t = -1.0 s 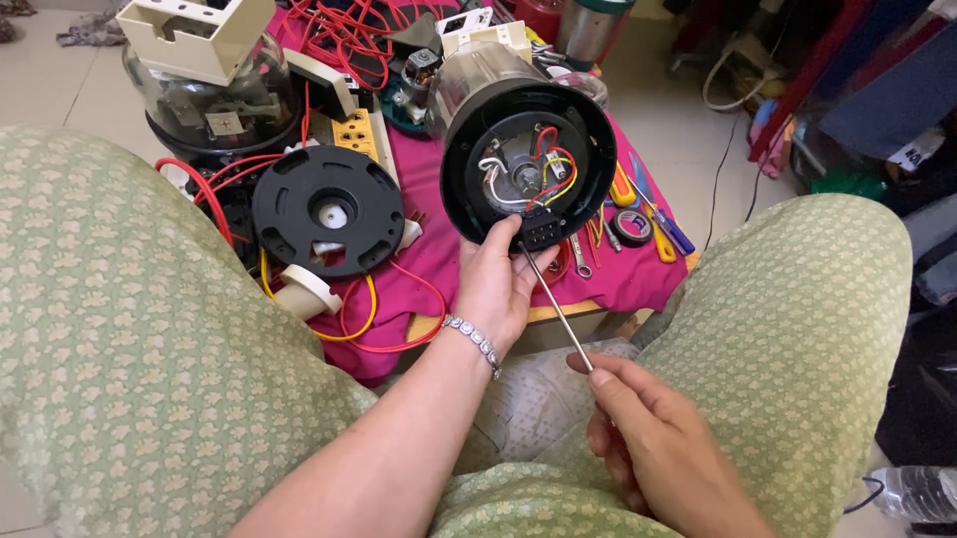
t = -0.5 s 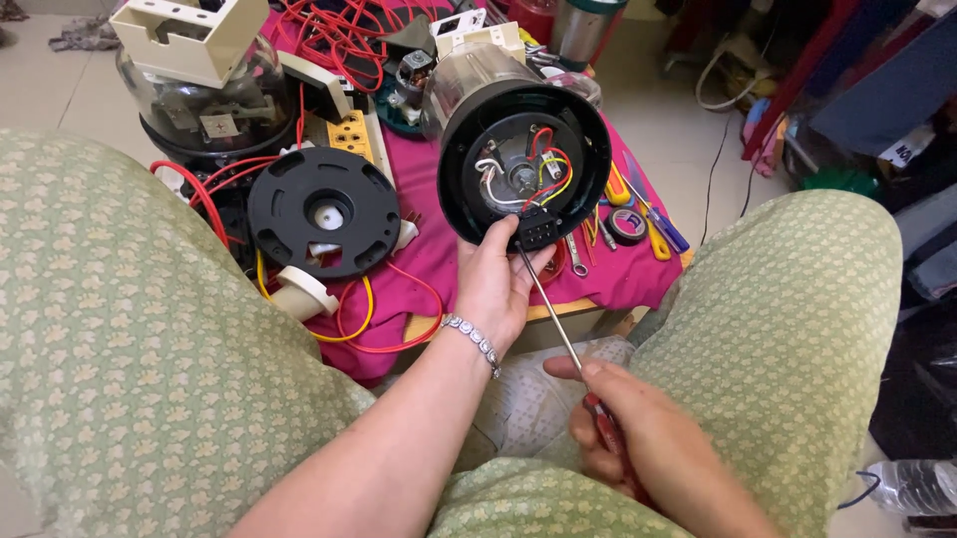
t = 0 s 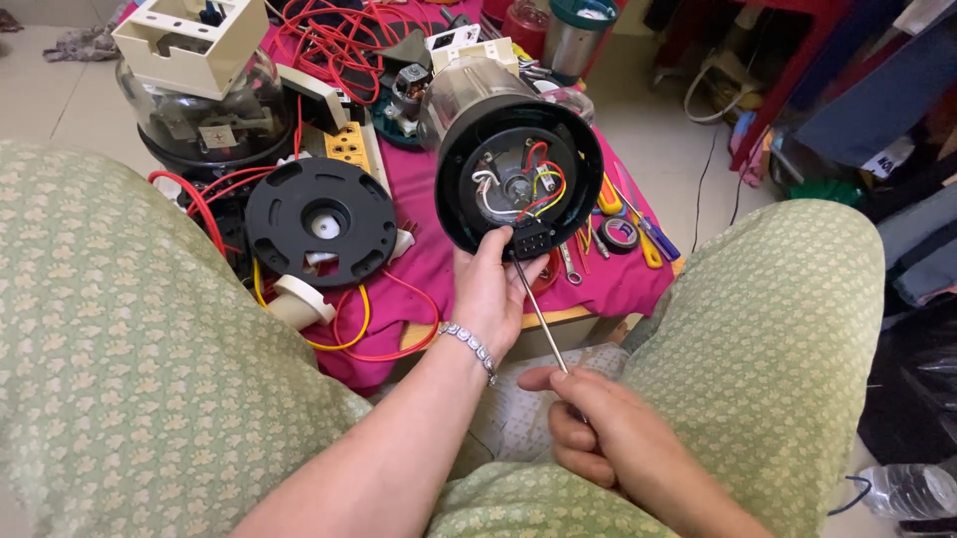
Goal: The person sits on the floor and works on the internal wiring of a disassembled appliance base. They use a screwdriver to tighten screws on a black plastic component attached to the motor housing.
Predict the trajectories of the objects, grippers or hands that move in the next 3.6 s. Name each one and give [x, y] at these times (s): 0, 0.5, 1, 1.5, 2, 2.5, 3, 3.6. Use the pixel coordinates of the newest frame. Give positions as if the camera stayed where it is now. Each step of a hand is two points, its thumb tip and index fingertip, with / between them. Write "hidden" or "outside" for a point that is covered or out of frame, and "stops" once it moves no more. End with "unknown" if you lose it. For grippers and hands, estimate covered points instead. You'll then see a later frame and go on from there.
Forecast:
clear blender jar with black wired base: [513, 155] [510, 159] [494, 152] [482, 149] [486, 151] [488, 145] [482, 150] [475, 156]
long screwdriver with red handle: [568, 378] [575, 378] [635, 359] [601, 248] [587, 246] hidden hidden hidden
left hand: [504, 235]/[496, 218] [503, 234]/[497, 218] [487, 223]/[478, 210] [479, 201]/[463, 205] [478, 205]/[459, 209] [480, 210]/[462, 215] [477, 209]/[462, 217] [467, 217]/[472, 231]
right hand: [566, 372]/[524, 387] [583, 362]/[545, 356] [647, 348]/[582, 381] [588, 269]/[598, 232] [583, 255]/[589, 235] [568, 165]/[561, 154] [568, 157]/[565, 151] [588, 168]/[591, 141]

